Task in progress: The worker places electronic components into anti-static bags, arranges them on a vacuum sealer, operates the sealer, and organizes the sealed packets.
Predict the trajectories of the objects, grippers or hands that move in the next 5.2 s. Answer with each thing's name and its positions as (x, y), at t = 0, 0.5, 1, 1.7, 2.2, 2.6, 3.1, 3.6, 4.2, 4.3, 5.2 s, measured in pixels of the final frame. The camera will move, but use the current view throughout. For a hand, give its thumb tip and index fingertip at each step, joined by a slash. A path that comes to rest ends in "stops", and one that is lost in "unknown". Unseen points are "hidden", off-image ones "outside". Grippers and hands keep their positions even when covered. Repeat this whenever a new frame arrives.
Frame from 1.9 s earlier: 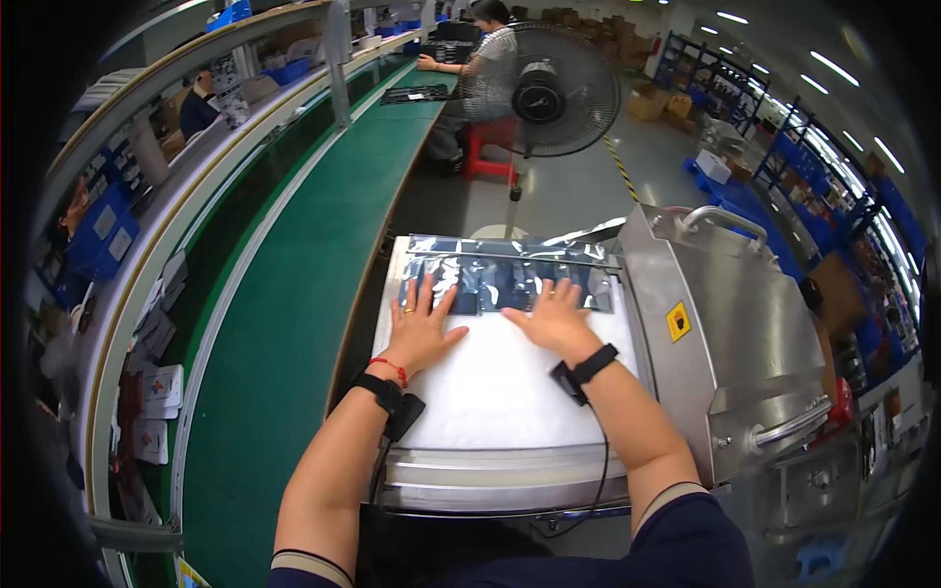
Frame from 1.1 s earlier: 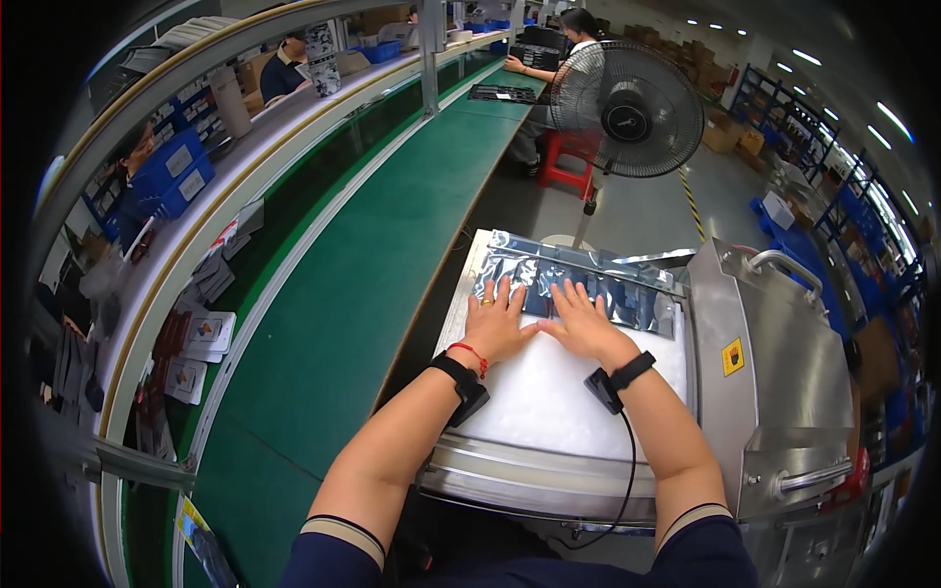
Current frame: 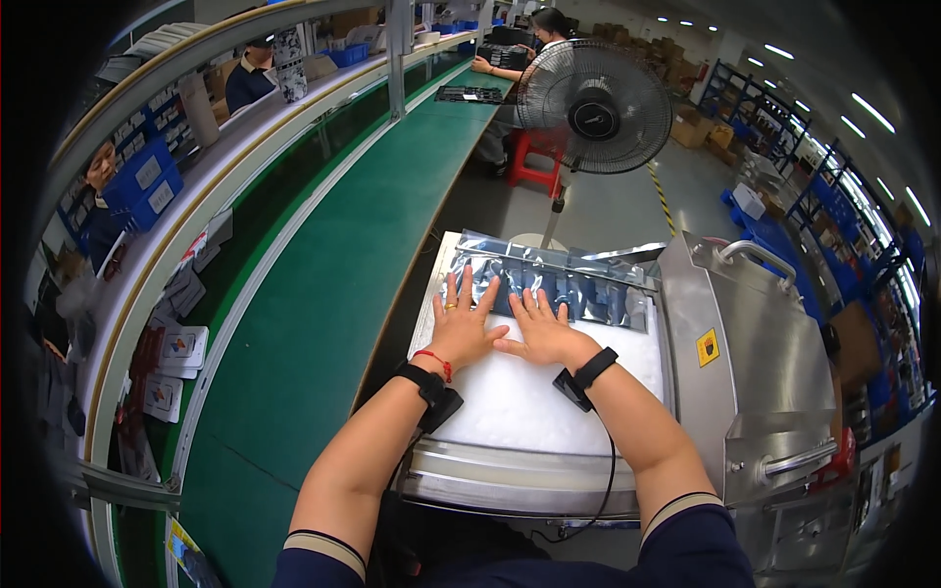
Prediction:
left hand: (504, 331)/(494, 282) (513, 369)/(510, 327) (547, 360)/(535, 322) (536, 355)/(513, 310) (532, 356)/(506, 309) (534, 357)/(505, 309) (527, 351)/(496, 300) (503, 338)/(473, 296) (506, 340)/(483, 290) (508, 340)/(485, 289) (363, 499)/(326, 446)
right hand: (495, 349)/(517, 298) (530, 335)/(573, 302) (533, 341)/(572, 304) (571, 332)/(611, 310) (568, 332)/(608, 309) (532, 324)/(523, 289) (519, 333)/(512, 293) (522, 329)/(510, 293) (532, 324)/(550, 287) (542, 319)/(570, 287) (583, 321)/(618, 306)

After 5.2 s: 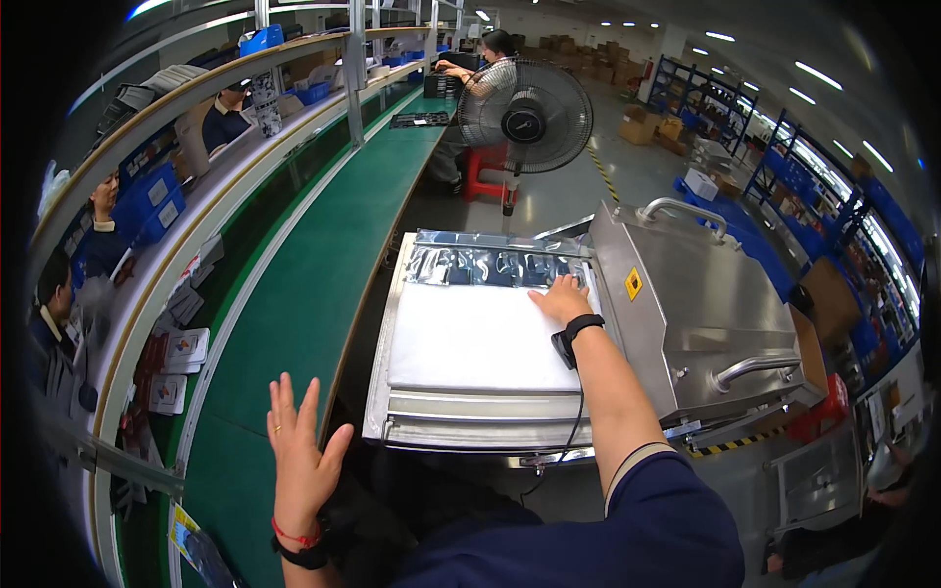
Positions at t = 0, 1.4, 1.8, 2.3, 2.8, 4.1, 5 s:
silver anti-static bag with component: (204, 556) (223, 558) (222, 561) (248, 517) (369, 527) (365, 468) (362, 470)
left hand: (345, 431)/(313, 384) (245, 574)/(231, 581) (249, 571)/(224, 574) (211, 542)/(242, 502) (383, 513)/(387, 486) (376, 460)/(377, 446) (371, 468)/(372, 449)
right hand: (530, 291)/(562, 276) (240, 547)/(233, 520) (242, 551)/(234, 519) (281, 497)/(280, 500) (338, 476)/(329, 459) (452, 344)/(455, 348) (439, 348)/(441, 353)

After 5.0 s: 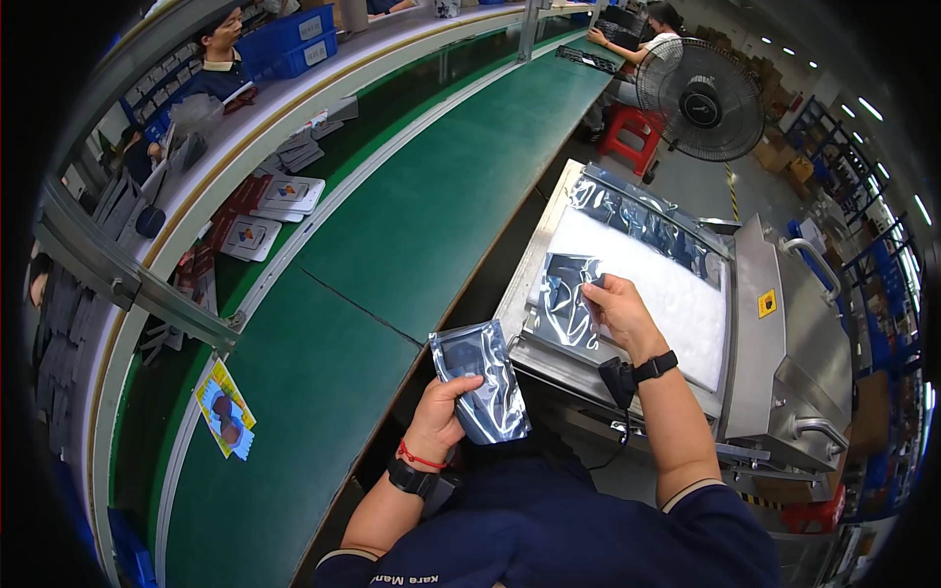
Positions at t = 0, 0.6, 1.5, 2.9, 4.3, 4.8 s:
silver anti-static bag with component: hidden hidden (613, 350) (619, 312) stops
silver anti-static bag with component: hidden hidden hidden (586, 368) (647, 343) (664, 331)
silver anti-static bag with component: (479, 382) (485, 381) (530, 376) (563, 400) (561, 382) (613, 378)
left hand: (479, 382)/(486, 363) (485, 381)/(491, 361) (533, 376)/(538, 353) (576, 386)/(579, 360) (563, 382)/(573, 365) (619, 377)/(618, 360)
right hand: (583, 286)/(583, 292) (582, 293)/(591, 305) (625, 331)/(626, 335) (595, 364)/(600, 371) (666, 341)/(676, 344) (630, 369)/(630, 377)

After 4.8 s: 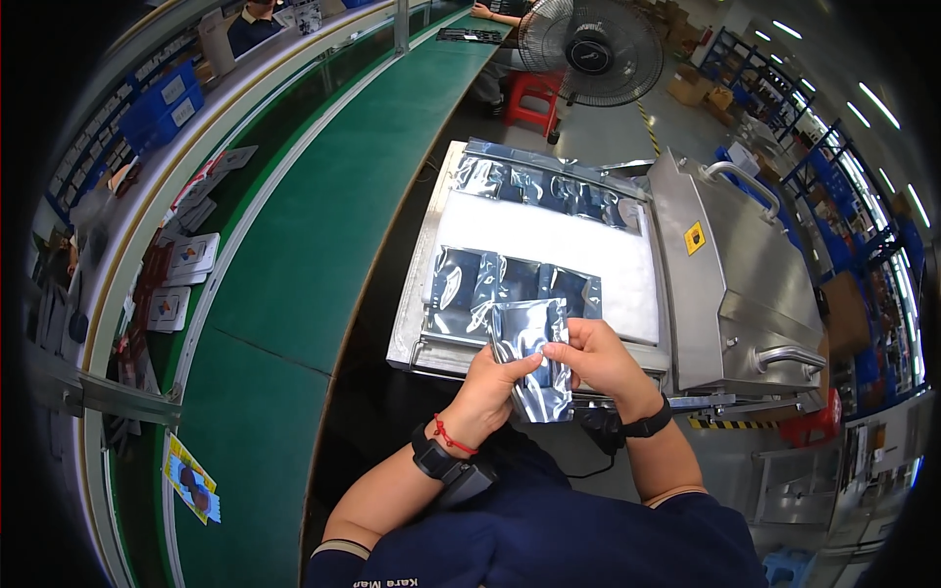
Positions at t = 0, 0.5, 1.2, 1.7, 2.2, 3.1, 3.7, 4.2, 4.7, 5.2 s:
silver anti-static bag with component: (532, 359) (629, 305) (612, 315) (618, 314) (618, 314) (611, 320) (645, 293) (638, 296) (554, 371) (533, 326)
thin metal bag clamp bar: (493, 378) (530, 378) (529, 384) (532, 387) (530, 389) (533, 389) (535, 390) (512, 392) stops
left hand: (538, 357)/(536, 338) (547, 380)/(549, 360) (565, 390)/(576, 346) (564, 396)/(577, 354) (470, 400)/(474, 402) (474, 385)/(483, 388) (478, 385)/(487, 389) (503, 415)/(504, 425) (518, 371)/(529, 355) (494, 358)/(507, 354)
right hand: (548, 346)/(552, 353) (641, 289)/(648, 298) (615, 328)/(631, 305) (589, 395)/(612, 350) (583, 404)/(602, 352) (632, 322)/(649, 309) (660, 281)/(669, 285) (651, 280)/(655, 282) (551, 345)/(553, 350) (578, 317)/(570, 311)

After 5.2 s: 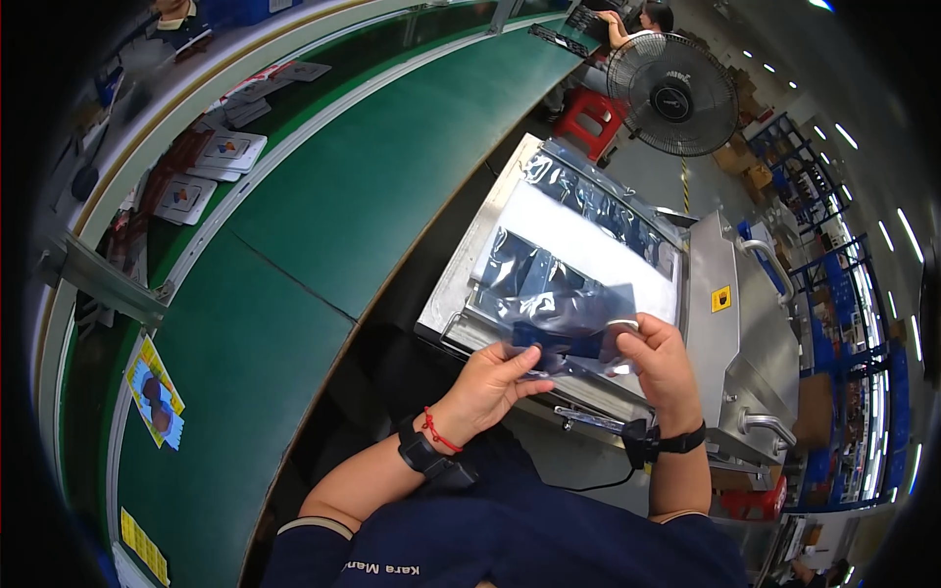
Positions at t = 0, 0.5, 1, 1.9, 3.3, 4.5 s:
silver anti-static bag with component: (573, 331) (565, 323) (562, 348) (534, 331) (529, 311) (586, 369)
left hand: (529, 349)/(542, 349) (514, 334)/(543, 339) (511, 352)/(538, 340) (530, 386)/(531, 372) (512, 352)/(516, 353) (569, 379)/(573, 369)
right hand: (620, 334)/(612, 327) (591, 303)/(602, 306) (568, 303)/(575, 291) (553, 299)/(555, 288) (552, 369)/(556, 355) (588, 385)/(596, 365)

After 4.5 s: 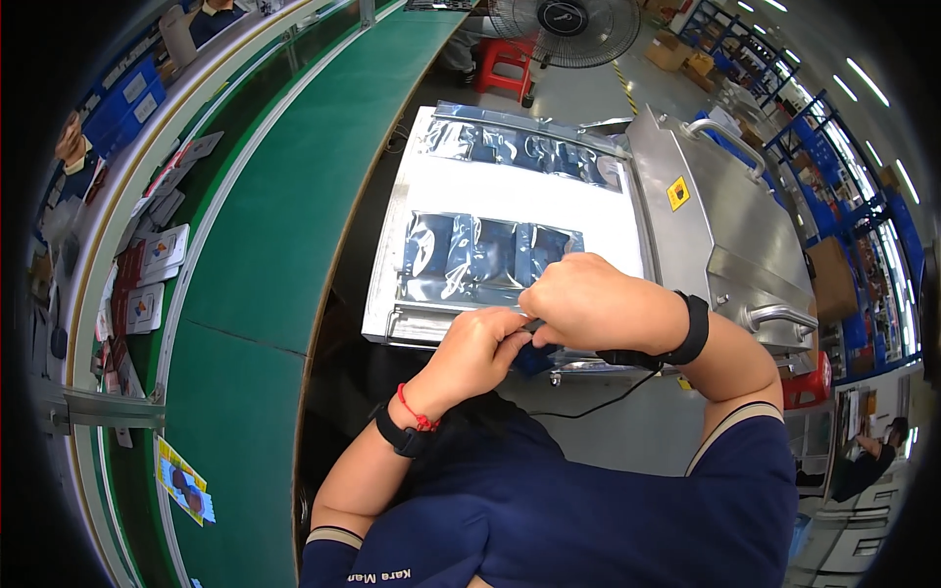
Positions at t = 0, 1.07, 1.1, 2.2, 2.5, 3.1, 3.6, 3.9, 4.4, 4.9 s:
silver anti-static bag with component: (532, 326) (600, 279) (601, 280) (598, 271) stops
thin metal bag clamp bar: (493, 347) (515, 358) (517, 359) (522, 327) (517, 316) (513, 297) stops
left hand: (526, 340)/(529, 328) (509, 366)/(509, 360) (508, 370)/(508, 363) (476, 321)/(491, 336) (489, 323)/(488, 345) (527, 326)/(542, 308) (529, 329)/(538, 308) (515, 337)/(520, 309) (478, 324)/(452, 282) (476, 328)/(449, 283)
right hand: (547, 341)/(549, 316) (620, 275)/(624, 280) (620, 276)/(627, 280) (581, 340)/(578, 306) (587, 316)/(578, 304) (629, 329)/(623, 311) (627, 325)/(623, 313) (669, 329)/(669, 310) (762, 299)/(764, 301) (782, 295)/(784, 317)

